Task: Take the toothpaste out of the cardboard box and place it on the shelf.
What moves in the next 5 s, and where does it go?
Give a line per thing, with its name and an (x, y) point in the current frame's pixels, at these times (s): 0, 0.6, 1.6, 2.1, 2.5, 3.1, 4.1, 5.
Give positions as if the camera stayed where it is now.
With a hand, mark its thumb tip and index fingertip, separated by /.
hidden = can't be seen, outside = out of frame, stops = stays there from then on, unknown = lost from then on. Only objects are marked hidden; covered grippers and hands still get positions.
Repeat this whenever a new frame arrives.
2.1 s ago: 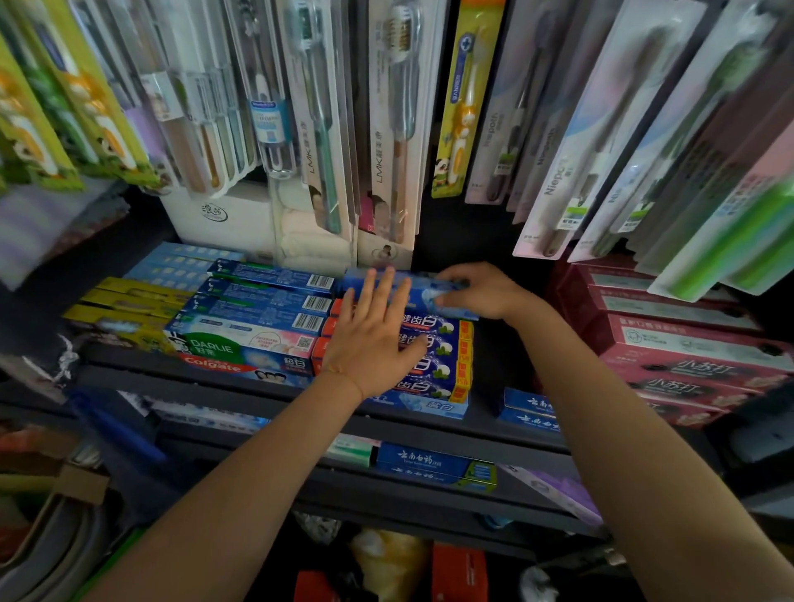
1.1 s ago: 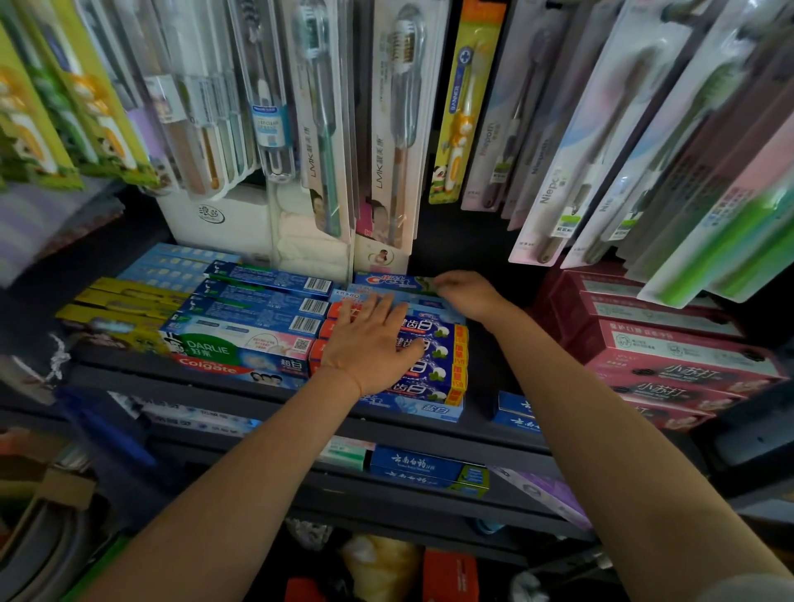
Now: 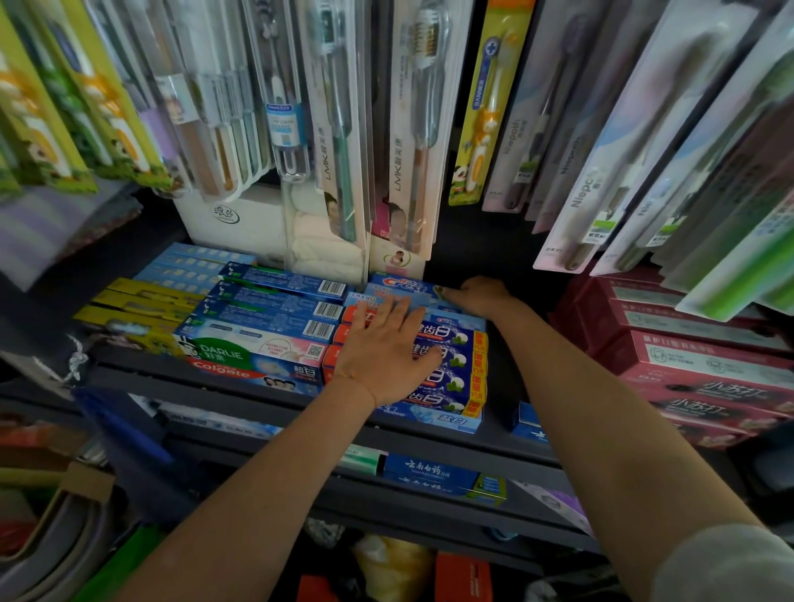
green and blue Crest toothpaste box: (419, 290) (419, 279) (415, 298) (415, 298) (415, 298) (415, 298) (415, 298) (448, 302)
left hand: (439, 341)/(421, 298) (438, 341)/(421, 299) (438, 342)/(422, 298) (439, 342)/(423, 300) (440, 341)/(425, 299) (437, 334)/(425, 297) (344, 308)/(336, 274) (322, 303)/(325, 276)
right hand: (436, 286)/(456, 307) (443, 290)/(454, 272) (462, 272)/(450, 269) (480, 286)/(459, 297) (499, 307)/(475, 310) (503, 339)/(480, 334) (451, 312)/(454, 290) (346, 297)/(350, 276)

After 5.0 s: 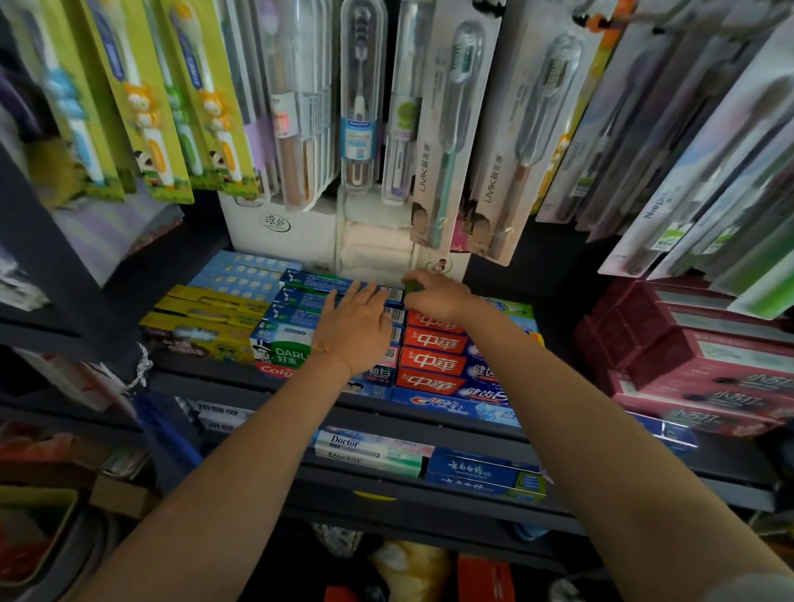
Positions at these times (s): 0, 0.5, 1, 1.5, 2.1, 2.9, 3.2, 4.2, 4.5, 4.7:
green and blue Crest toothpaste box: (496, 307) (511, 311) (509, 308) (469, 302) (467, 301) (476, 302) stops
dark blue Yunnan Baiyao toothpaste box: (658, 432) (658, 432) (658, 432) (658, 432) (658, 432) (658, 432) (658, 432) (652, 464) (572, 439) (520, 389)
left hand: (385, 308)/(382, 282) (386, 309)/(389, 284) (386, 308)/(390, 291) (422, 317)/(411, 292) (423, 319)/(413, 292) (551, 362)/(539, 393) (635, 409)/(629, 406) (606, 447)/(603, 449) (518, 425)/(504, 393) (452, 390)/(452, 358)
right hand: (404, 302)/(403, 282) (408, 307)/(399, 292) (424, 297)/(418, 280) (526, 311)/(530, 296) (518, 312)/(529, 296) (590, 347)/(577, 339) (673, 407)/(657, 409) (692, 442)/(664, 464) (596, 472)/(600, 447) (552, 409)/(554, 377)

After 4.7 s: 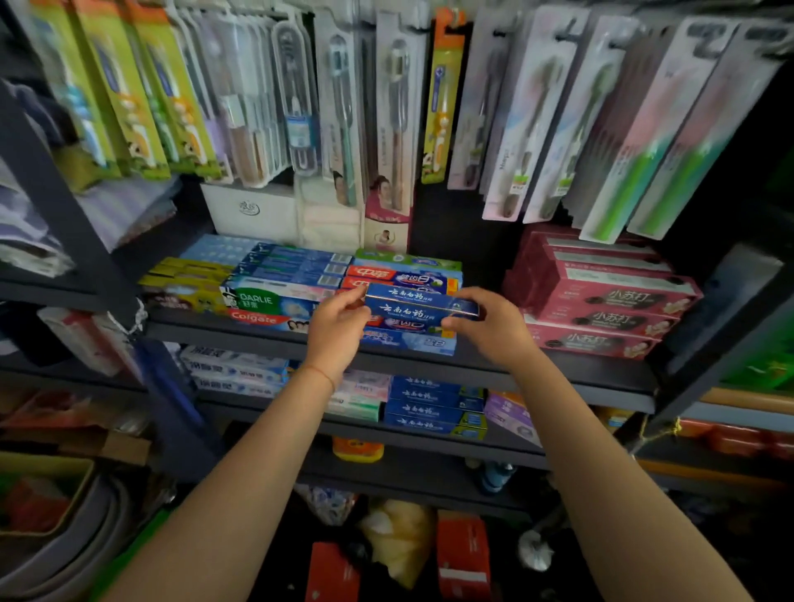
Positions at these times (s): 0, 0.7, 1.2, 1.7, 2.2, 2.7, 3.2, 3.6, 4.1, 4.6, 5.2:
dark blue Yunnan Baiyao toothpaste box: (418, 305) (396, 287) stops
purple toothpaste box: (512, 418) (512, 418) (512, 418) (512, 418) (512, 418) (512, 418) (512, 418) (540, 431) (537, 444) (537, 439) (446, 412)
left hand: (364, 306)/(366, 285) (343, 302)/(358, 283) (345, 303)/(365, 293) (389, 365)/(379, 383) (416, 413)/(420, 420) (447, 405)/(441, 385) (438, 406)/(431, 403) (439, 408)/(436, 397) (442, 411)/(435, 401) (445, 428)/(443, 393) (446, 418)/(441, 389)
right hand: (444, 321)/(450, 299) (431, 299)/(427, 273) (432, 304)/(432, 279) (426, 337)/(434, 360) (441, 430)/(441, 428) (460, 417)/(465, 403) (475, 415)/(476, 410) (495, 405)/(499, 399) (489, 430)/(498, 410) (490, 429)/(513, 399) (451, 404)/(459, 381)

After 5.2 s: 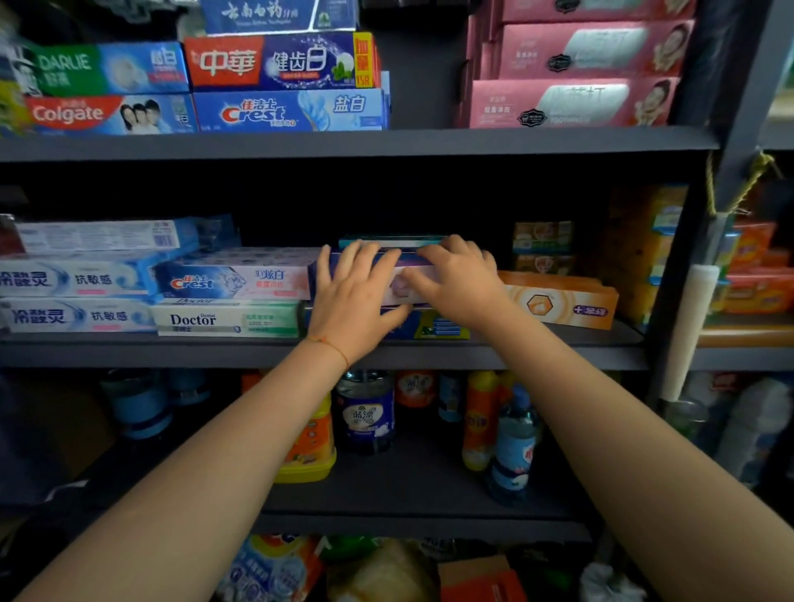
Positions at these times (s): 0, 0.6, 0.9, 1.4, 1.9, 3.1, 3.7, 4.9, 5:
purple toothpaste box: (403, 281) (475, 285) (522, 296) (554, 317) (500, 312) stops
dark blue Yunnan Baiyao toothpaste box: (388, 264) (388, 264) (388, 264) (388, 264) (390, 266) (399, 288) stops
left hand: (407, 300)/(391, 248) (437, 283)/(404, 237) (460, 313)/(443, 273) (444, 321)/(422, 286) (420, 326)/(392, 287) (399, 303)/(381, 263) stops
right hand: (410, 269)/(419, 247) (472, 276)/(487, 256) (508, 300)/(517, 271) (540, 300)/(532, 286) (412, 264)/(421, 229) (434, 246)/(433, 247) (439, 275)/(445, 274) (428, 224)/(425, 214) (432, 210)/(430, 202)

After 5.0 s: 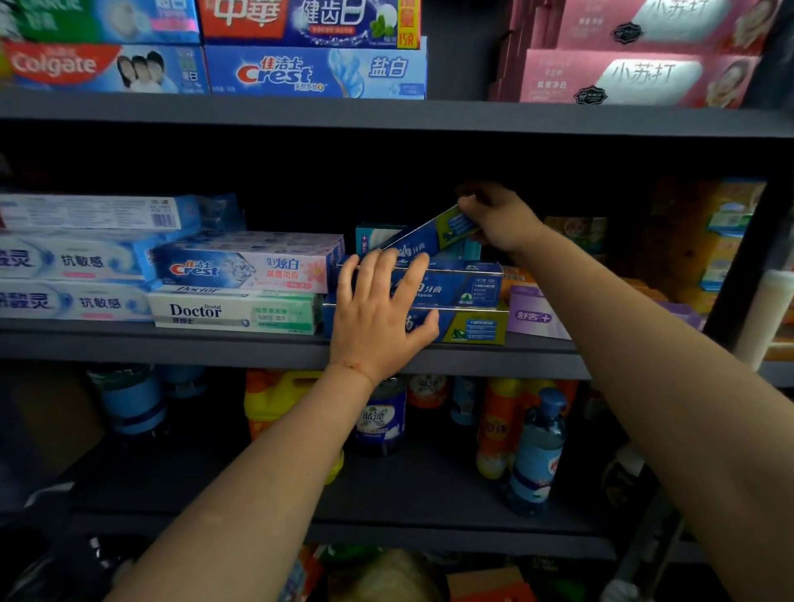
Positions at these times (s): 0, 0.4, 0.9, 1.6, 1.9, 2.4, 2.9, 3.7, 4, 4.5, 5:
blue and lime Yunnan Baiyao toothpaste box: (422, 238) (412, 226) (420, 259) (408, 251) (418, 255) stops
teal toothpaste box: (378, 237) (378, 237) (378, 237) (378, 237) (378, 237) (378, 237) (378, 237) (378, 237) (422, 239) stops
left hand: (426, 304)/(410, 255) (424, 303)/(410, 252) (428, 302)/(409, 255) (430, 289)/(409, 260) (411, 305)/(399, 261) (419, 316)/(403, 257) (410, 332)/(406, 264) (462, 305)/(405, 269) (465, 293)/(409, 262) stops
right hand: (463, 198)/(458, 190) (491, 212)/(483, 207) (496, 259)/(480, 252) (471, 259)/(457, 256) (483, 256)/(490, 240) (476, 289)/(482, 259) (419, 294)/(450, 242) (465, 234)/(463, 236) (481, 250)/(480, 238) (440, 256)/(463, 231) (447, 258)/(458, 231)

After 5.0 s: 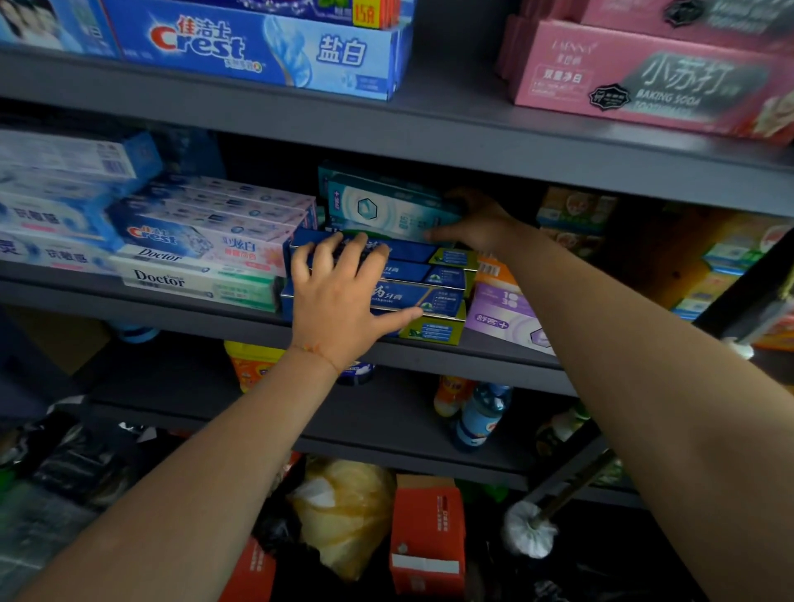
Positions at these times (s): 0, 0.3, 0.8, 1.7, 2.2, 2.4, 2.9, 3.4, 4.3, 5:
teal toothpaste box: (395, 212) (395, 213) (398, 227) (370, 229) (373, 227) (353, 229) (381, 230) (354, 228) (405, 236) (405, 236)
teal toothpaste box: (378, 181) (378, 181) (378, 181) (378, 181) (378, 181) (378, 181) (378, 181) (378, 181) (379, 213) (391, 216)
left hand: (418, 301)/(373, 250) (418, 303)/(374, 251) (417, 300)/(373, 250) (418, 300)/(372, 253) (417, 303)/(371, 252) (417, 303)/(370, 254) (411, 316)/(373, 257) (411, 324)/(372, 262) (427, 325)/(390, 231) (429, 321)/(390, 228)
right hand: (426, 234)/(447, 194) (417, 230)/(442, 187) (436, 253)/(438, 207) (385, 226)/(390, 231) (369, 237)/(392, 234) (363, 235)/(380, 235) (373, 203)/(384, 205) (373, 214)/(381, 238) (416, 191)/(412, 172) (451, 196)/(452, 177)

